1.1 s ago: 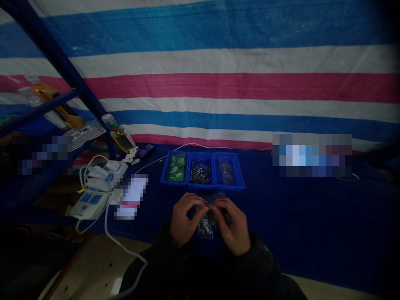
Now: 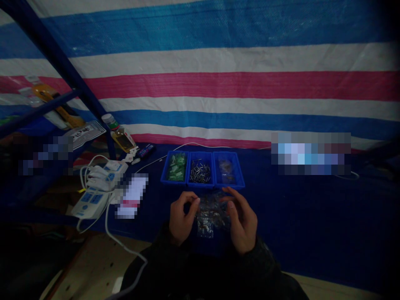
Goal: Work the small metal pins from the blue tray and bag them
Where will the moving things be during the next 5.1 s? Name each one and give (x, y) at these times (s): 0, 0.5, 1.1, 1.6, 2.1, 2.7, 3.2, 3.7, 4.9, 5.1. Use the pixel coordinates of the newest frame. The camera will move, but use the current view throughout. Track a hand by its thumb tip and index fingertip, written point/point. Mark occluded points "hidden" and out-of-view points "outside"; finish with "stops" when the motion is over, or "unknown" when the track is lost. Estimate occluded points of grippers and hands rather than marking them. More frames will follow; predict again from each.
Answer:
left hand: (198, 201)/(198, 201) (208, 208)/(210, 199) (203, 203)/(204, 204) (207, 208)/(207, 208) (207, 208)/(208, 208) (206, 208)/(205, 212) (209, 210)/(208, 212) (207, 208)/(207, 209) stops
right hand: (231, 203)/(228, 189) (226, 203)/(220, 202) (214, 206)/(212, 201) (211, 209)/(209, 212) (214, 208)/(211, 210) (212, 210)/(209, 211) (212, 210)/(212, 216) (213, 210)/(210, 212) (218, 212)/(210, 202) (215, 210)/(213, 197)

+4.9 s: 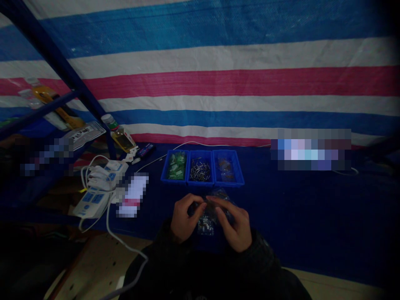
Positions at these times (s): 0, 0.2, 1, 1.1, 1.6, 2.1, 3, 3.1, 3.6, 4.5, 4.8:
left hand: (205, 205)/(205, 207) (205, 205)/(206, 205) (209, 208)/(207, 209) (210, 209)/(207, 210) (208, 208)/(207, 209) (208, 210)/(207, 212) (201, 202)/(209, 199) (204, 203)/(209, 201) (205, 206)/(208, 207) (206, 207)/(204, 194) (204, 205)/(207, 204)
right hand: (218, 209)/(210, 200) (214, 207)/(213, 195) (213, 208)/(210, 208) (213, 208)/(210, 209) (212, 208)/(210, 209) (213, 208)/(210, 210) (219, 208)/(211, 201) (216, 208)/(211, 203) (215, 208)/(212, 210) (214, 207)/(214, 194) (215, 207)/(210, 204)

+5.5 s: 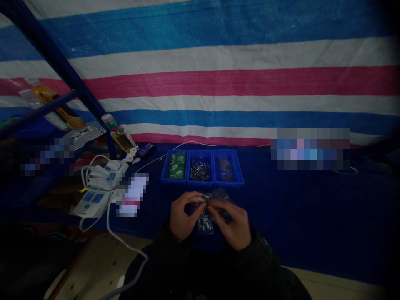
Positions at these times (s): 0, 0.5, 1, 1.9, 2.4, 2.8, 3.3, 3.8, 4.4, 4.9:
left hand: (204, 205)/(203, 199) (199, 201)/(201, 195) (201, 200)/(202, 195) (203, 205)/(199, 203) (198, 201)/(196, 205) (205, 203)/(202, 206) (209, 200)/(208, 203) (207, 200)/(207, 204) (205, 202)/(206, 203) (207, 203)/(207, 198)
right hand: (212, 210)/(209, 207) (233, 211)/(223, 218) (226, 204)/(220, 193) (225, 201)/(217, 204) (209, 208)/(209, 202) (211, 206)/(209, 209) (214, 203)/(210, 204) (212, 201)/(208, 201) (212, 205)/(209, 204) (212, 205)/(212, 198)

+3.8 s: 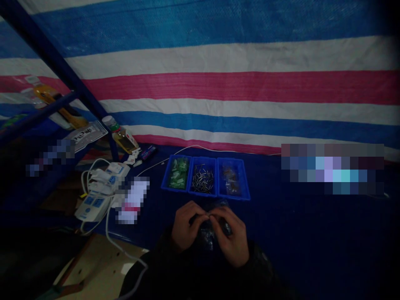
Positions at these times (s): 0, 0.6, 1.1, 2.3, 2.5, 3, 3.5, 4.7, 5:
right hand: (213, 219)/(210, 219) (214, 224)/(210, 221) (214, 224)/(214, 216) (215, 223)/(214, 217) (218, 223)/(213, 221) (217, 223)/(212, 222) (217, 223)/(215, 220) (217, 223)/(217, 219) (221, 224)/(213, 217)

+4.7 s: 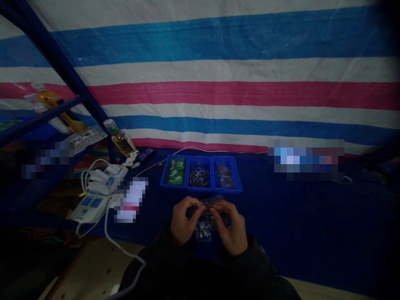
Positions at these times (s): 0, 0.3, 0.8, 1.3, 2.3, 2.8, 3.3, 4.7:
left hand: (203, 208)/(203, 209) (201, 206)/(207, 204) (205, 208)/(205, 209) (201, 206)/(207, 204) (195, 203)/(204, 209) (199, 202)/(203, 202) (205, 208)/(207, 201) (204, 209)/(206, 207)
right hand: (214, 211)/(214, 207) (218, 212)/(210, 206) (215, 210)/(211, 208) (218, 211)/(210, 205) (232, 215)/(218, 217) (233, 206)/(223, 198) (229, 205)/(218, 207) (209, 213)/(206, 212)

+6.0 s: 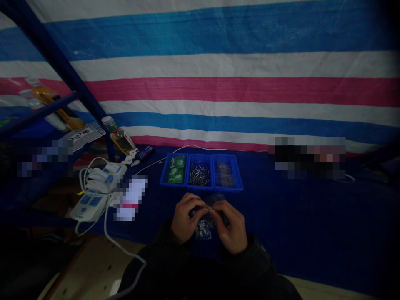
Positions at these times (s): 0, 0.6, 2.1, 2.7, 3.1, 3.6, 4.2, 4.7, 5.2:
left hand: (207, 208)/(208, 209) (204, 206)/(208, 209) (204, 208)/(207, 212) (201, 206)/(209, 203) (204, 207)/(209, 205) (201, 204)/(203, 206) (203, 205)/(205, 206) (205, 209)/(205, 211) (194, 201)/(194, 198)
right hand: (214, 211)/(210, 214) (213, 211)/(209, 209) (214, 213)/(209, 211) (219, 211)/(211, 202) (218, 209)/(211, 206) (215, 211)/(214, 206) (219, 212)/(209, 205) (215, 210)/(213, 207) (224, 213)/(216, 218)

